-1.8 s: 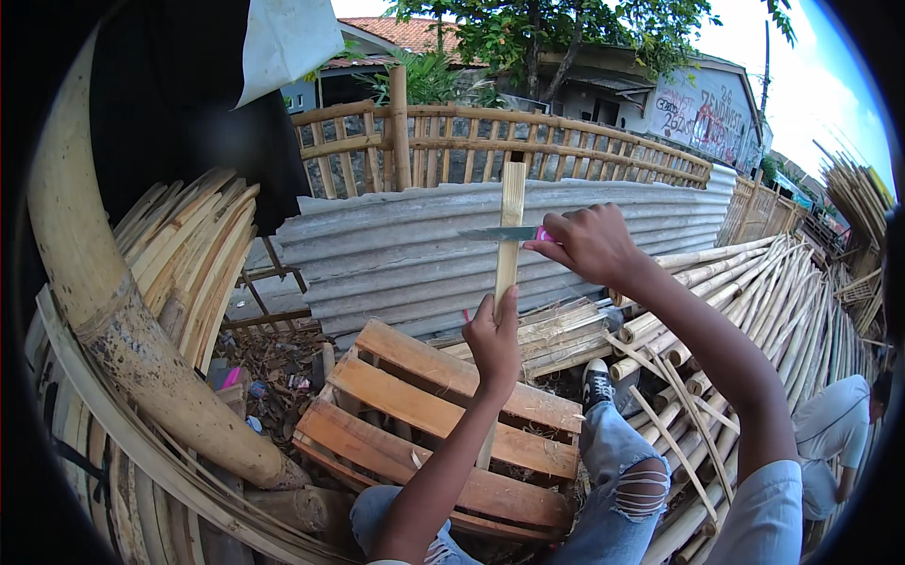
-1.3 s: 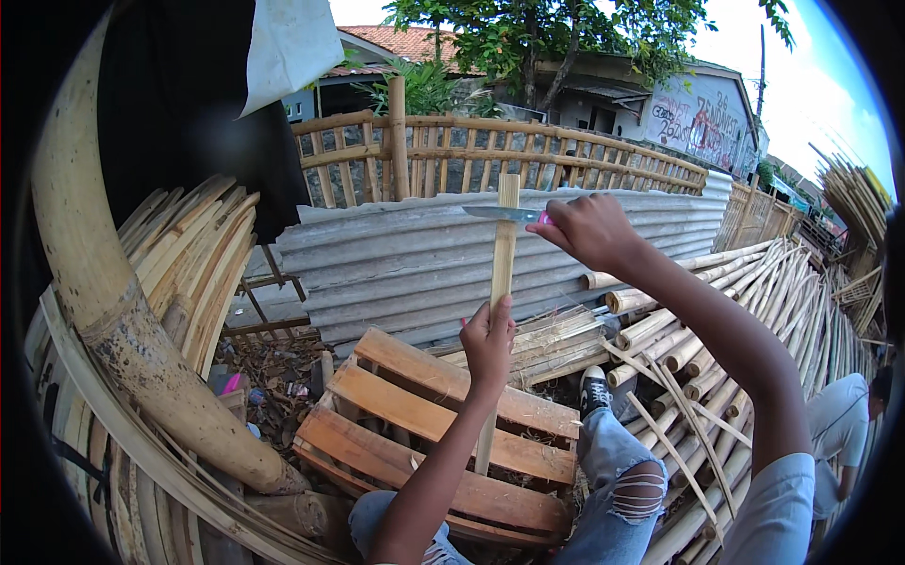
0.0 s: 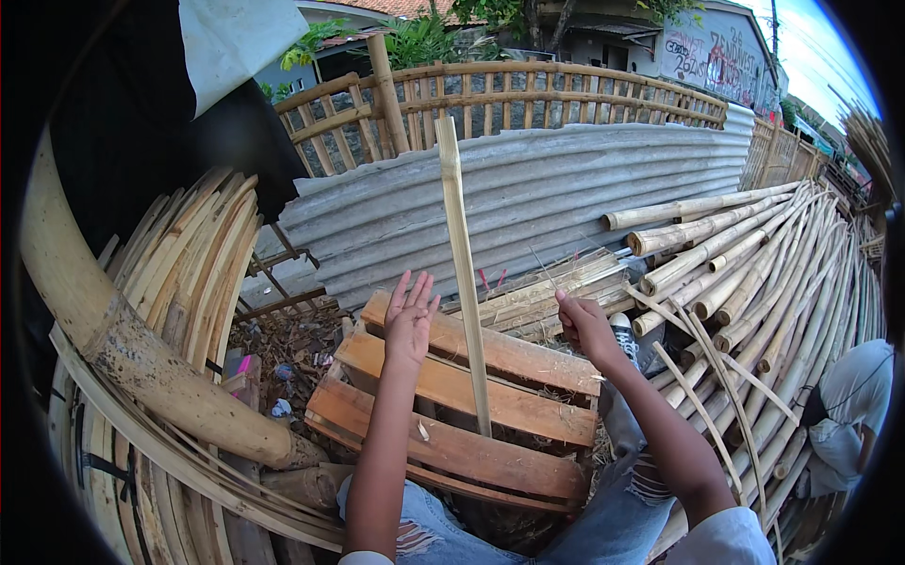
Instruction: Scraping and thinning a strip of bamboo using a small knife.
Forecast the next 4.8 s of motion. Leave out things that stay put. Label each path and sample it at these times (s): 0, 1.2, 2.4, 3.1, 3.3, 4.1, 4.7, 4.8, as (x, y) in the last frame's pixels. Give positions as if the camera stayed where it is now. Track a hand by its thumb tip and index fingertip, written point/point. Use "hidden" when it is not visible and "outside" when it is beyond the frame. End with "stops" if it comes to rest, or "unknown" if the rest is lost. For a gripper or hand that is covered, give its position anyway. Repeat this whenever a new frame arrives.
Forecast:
small knife with pink handle: (556, 288) (552, 291) (515, 219) (571, 112) (547, 160) (510, 202) (504, 175) (494, 220)
flat bamboo strip: (468, 285) (471, 286) (515, 281) (521, 278) (514, 278) (510, 280) (502, 280) (490, 281)
left hand: (425, 311)/(410, 270) (496, 295)/(485, 307) (528, 311)/(511, 322) (530, 301)/(523, 319) (521, 300)/(518, 317) (524, 299)/(512, 316) (512, 293)/(502, 305) (506, 295)/(497, 308)
right hand: (560, 291)/(574, 325) (540, 313)/(562, 329) (543, 202)/(561, 206) (585, 135)/(599, 147) (567, 172)/(586, 183) (540, 206)/(553, 207) (529, 181)/(543, 183) (522, 191)/(539, 192)

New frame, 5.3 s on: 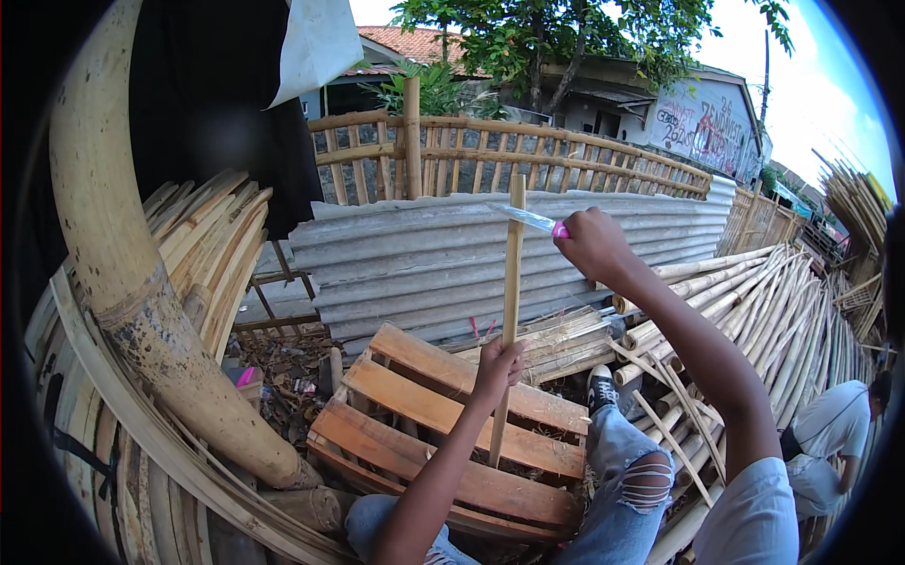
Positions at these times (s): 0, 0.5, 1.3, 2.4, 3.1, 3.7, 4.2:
small knife with pink handle: (546, 225) (529, 244) (520, 258) (523, 255) (568, 270) (553, 341) (558, 337)
right hand: (558, 236)/(573, 245) (549, 249)/(564, 252) (543, 255)/(556, 260) (546, 268)/(558, 270) (575, 283)/(583, 294) (558, 351)/(566, 358) (562, 348)/(571, 357)

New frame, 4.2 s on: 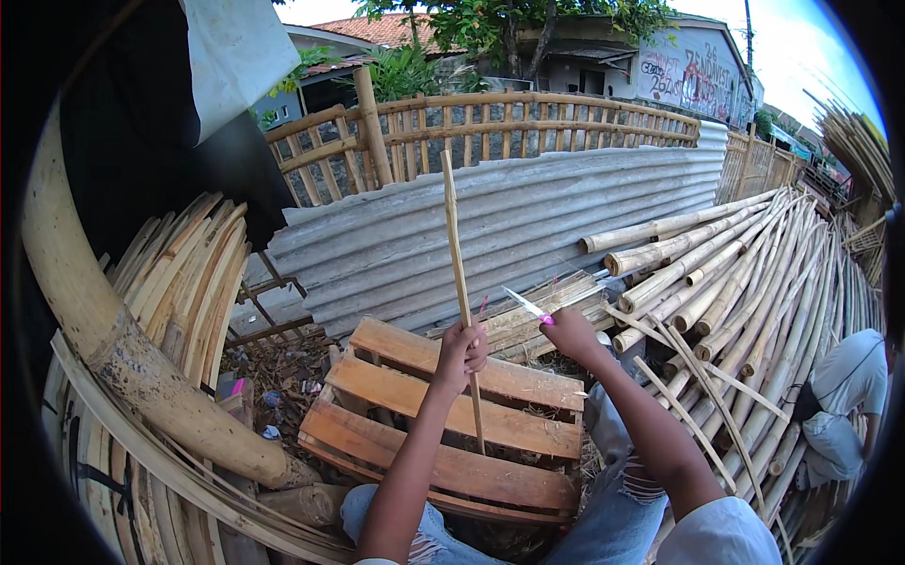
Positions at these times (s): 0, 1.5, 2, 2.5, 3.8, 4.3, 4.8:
small knife with pink handle: (539, 312) (495, 230) (490, 211) (486, 241) (476, 203) (483, 206) (464, 235)
flat bamboo strip: (465, 308) (476, 307) (486, 305) (480, 306) (475, 307) stops
left hand: (479, 324)/(470, 343) (495, 317)/(493, 327) (497, 321)/(496, 328) (492, 319)/(491, 325) (487, 321)/(486, 322) (483, 318)/(482, 331) (481, 320)/(480, 328)
right hand: (543, 323)/(556, 331) (510, 238)/(528, 242) (509, 213)/(525, 215) (507, 247)/(521, 248) (501, 204)/(512, 208) (503, 210)/(521, 214) (488, 237)/(499, 237)

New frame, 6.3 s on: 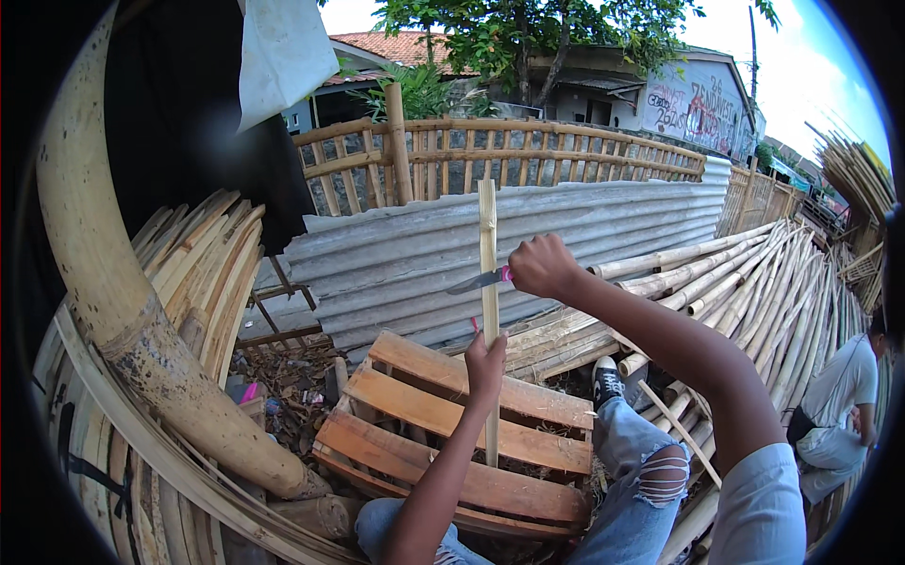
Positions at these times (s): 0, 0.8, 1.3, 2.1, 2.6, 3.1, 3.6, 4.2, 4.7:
small knife with pink handle: (496, 277) (512, 246) (562, 152) (508, 258) (515, 256) (562, 307) (567, 342) (572, 356) (566, 359)
left hand: (504, 334)/(502, 339) (515, 336)/(511, 343) (525, 339)/(515, 351) (514, 339)/(511, 345) (513, 337)/(512, 343) (511, 332)/(507, 332) (442, 348)/(420, 329) (390, 344)/(380, 338) (422, 334)/(413, 312)
right hand: (522, 272)/(531, 273) (530, 249)/(543, 254) (576, 163)/(587, 177) (535, 253)/(544, 255) (540, 247)/(551, 248) (565, 315)/(573, 324) (567, 351)/(577, 352) (568, 362)/(580, 364) (561, 366)/(572, 367)

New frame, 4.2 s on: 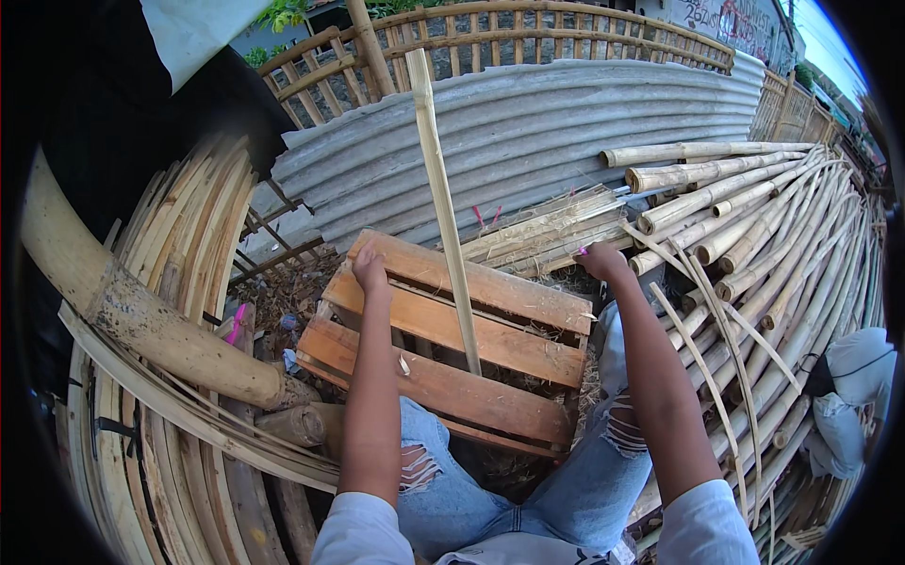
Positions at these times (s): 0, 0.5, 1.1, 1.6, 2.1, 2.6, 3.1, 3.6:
small knife with pink handle: (580, 250) (573, 253) (564, 254) (540, 229) (509, 231) (528, 246) (531, 238) (570, 225)
left hand: (381, 243)/(374, 238) (403, 229)/(396, 208) (426, 234)/(430, 224) (416, 232)/(424, 255) (376, 230)/(390, 247) (616, 296)/(623, 269) (593, 263)/(595, 230) (474, 219)/(424, 193)
right hand: (574, 257)/(590, 260) (566, 261)/(581, 263) (557, 262)/(571, 262) (539, 239)/(559, 237) (521, 245)/(543, 234) (544, 262)/(557, 252) (548, 254)/(554, 226) (568, 233)/(586, 240)

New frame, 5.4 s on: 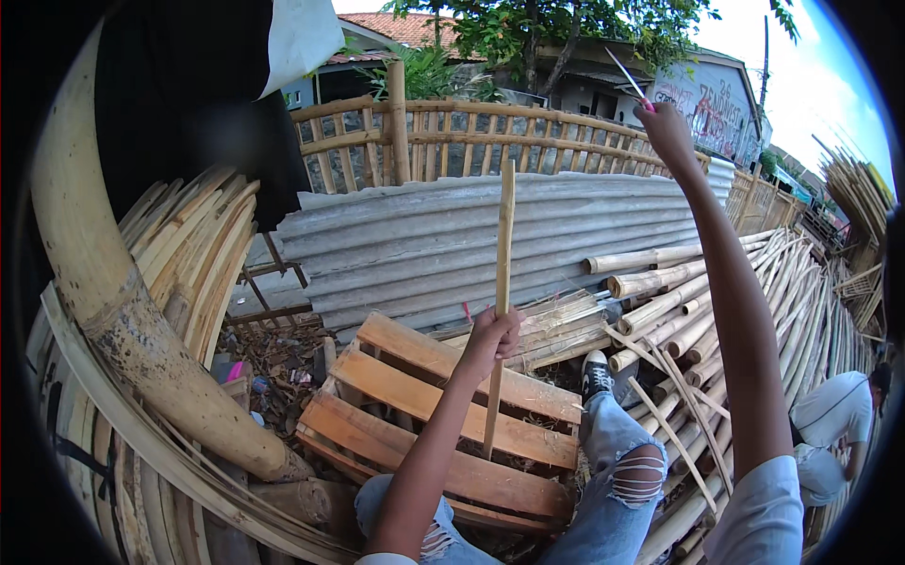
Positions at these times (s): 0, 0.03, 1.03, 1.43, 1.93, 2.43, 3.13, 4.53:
small knife with pink handle: (639, 93) (622, 104) (495, 248) (519, 190) (492, 248) (502, 219) (524, 210) (496, 196)
flat bamboo strip: (502, 311) (491, 313) (485, 313) (495, 312) (491, 313) stops
left hand: (528, 319)/(511, 329) (519, 315)/(503, 327) (501, 308)/(496, 323) (508, 316)/(500, 329) (509, 314)/(493, 328) stops
right hand: (645, 119)/(652, 132) (630, 130)/(638, 141) (523, 235)/(536, 237) (533, 218)/(548, 223) (522, 248)/(533, 249) (521, 220)/(531, 223) (530, 227)/(542, 234) (512, 208)/(530, 209)

